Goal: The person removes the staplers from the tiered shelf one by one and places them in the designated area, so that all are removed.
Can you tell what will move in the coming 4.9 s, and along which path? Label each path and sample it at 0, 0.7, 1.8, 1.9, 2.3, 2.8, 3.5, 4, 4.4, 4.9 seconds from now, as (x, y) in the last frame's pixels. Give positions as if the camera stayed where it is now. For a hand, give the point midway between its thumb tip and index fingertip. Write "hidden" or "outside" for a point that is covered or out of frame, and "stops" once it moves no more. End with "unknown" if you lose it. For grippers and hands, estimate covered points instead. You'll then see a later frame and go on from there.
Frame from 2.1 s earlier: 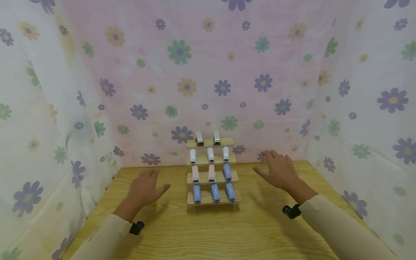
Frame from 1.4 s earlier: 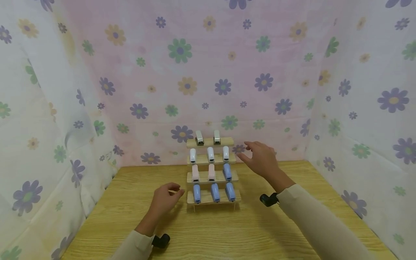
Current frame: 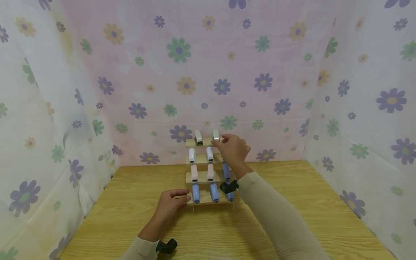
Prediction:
pale green mini stapler: (216, 136) (216, 135) (225, 135) (227, 135) (234, 139) (245, 150) (249, 168) (250, 174) (249, 177) (248, 179)
right hand: (220, 138) (218, 140) (228, 139) (230, 139) (239, 142) (250, 154) (254, 173) (255, 180) (253, 184) (252, 185)

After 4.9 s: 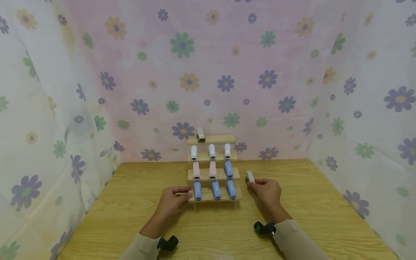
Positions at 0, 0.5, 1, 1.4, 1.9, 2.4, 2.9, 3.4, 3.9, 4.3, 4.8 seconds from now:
right hand: (255, 183) (254, 185) (255, 185) (255, 183) (255, 178) (253, 168) (249, 156) (238, 144) (225, 140) (217, 141) (208, 139)

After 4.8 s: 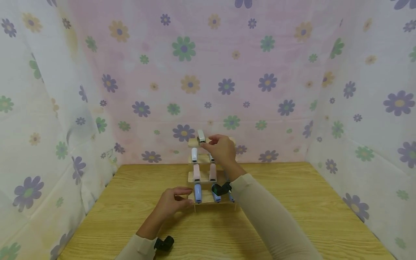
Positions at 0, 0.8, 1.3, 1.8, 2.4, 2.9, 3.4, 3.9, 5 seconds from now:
pale green mini stapler: (202, 137) (201, 136) (201, 136) (201, 136) (204, 137) (208, 139) (222, 142) (235, 149) (253, 163)
right hand: (208, 141) (204, 141) (204, 143) (205, 143) (207, 143) (213, 145) (227, 149) (240, 156) (258, 169)

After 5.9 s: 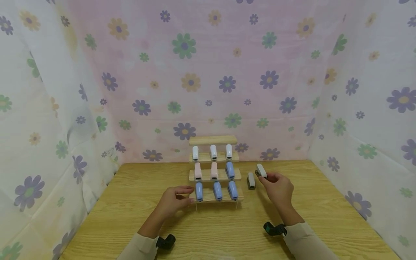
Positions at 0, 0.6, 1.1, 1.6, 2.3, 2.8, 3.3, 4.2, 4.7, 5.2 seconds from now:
pale green mini stapler: (261, 171) (261, 175) (260, 178) (260, 179) stops
right hand: (266, 177) (267, 181) (265, 184) (265, 186) (265, 187) (265, 186) (267, 182) (255, 162) (248, 156) (242, 152)

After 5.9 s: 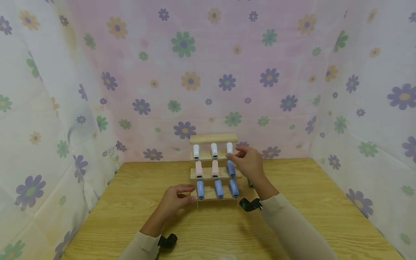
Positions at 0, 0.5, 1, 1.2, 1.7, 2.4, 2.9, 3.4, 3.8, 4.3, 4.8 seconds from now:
white mini stapler: (229, 149) (229, 148) (229, 148) (229, 149) (233, 149) (248, 153) (261, 162) (268, 169) (271, 172) (272, 175) (271, 177)
right hand: (234, 152) (232, 151) (233, 151) (234, 151) (239, 153) (255, 157) (267, 166) (274, 172) (277, 176) (278, 180) (277, 182)

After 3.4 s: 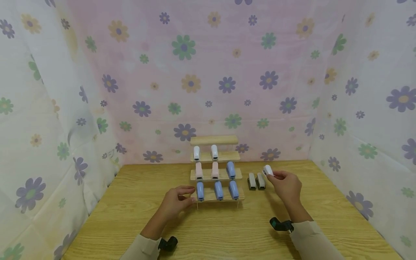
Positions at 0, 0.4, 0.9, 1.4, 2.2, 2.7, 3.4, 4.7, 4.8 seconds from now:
white mini stapler: (268, 171) (271, 173) (272, 177) (271, 179) stops
right hand: (274, 174) (277, 178) (278, 182) (277, 184) (275, 185) (275, 185) (275, 185) (231, 153) (228, 152)

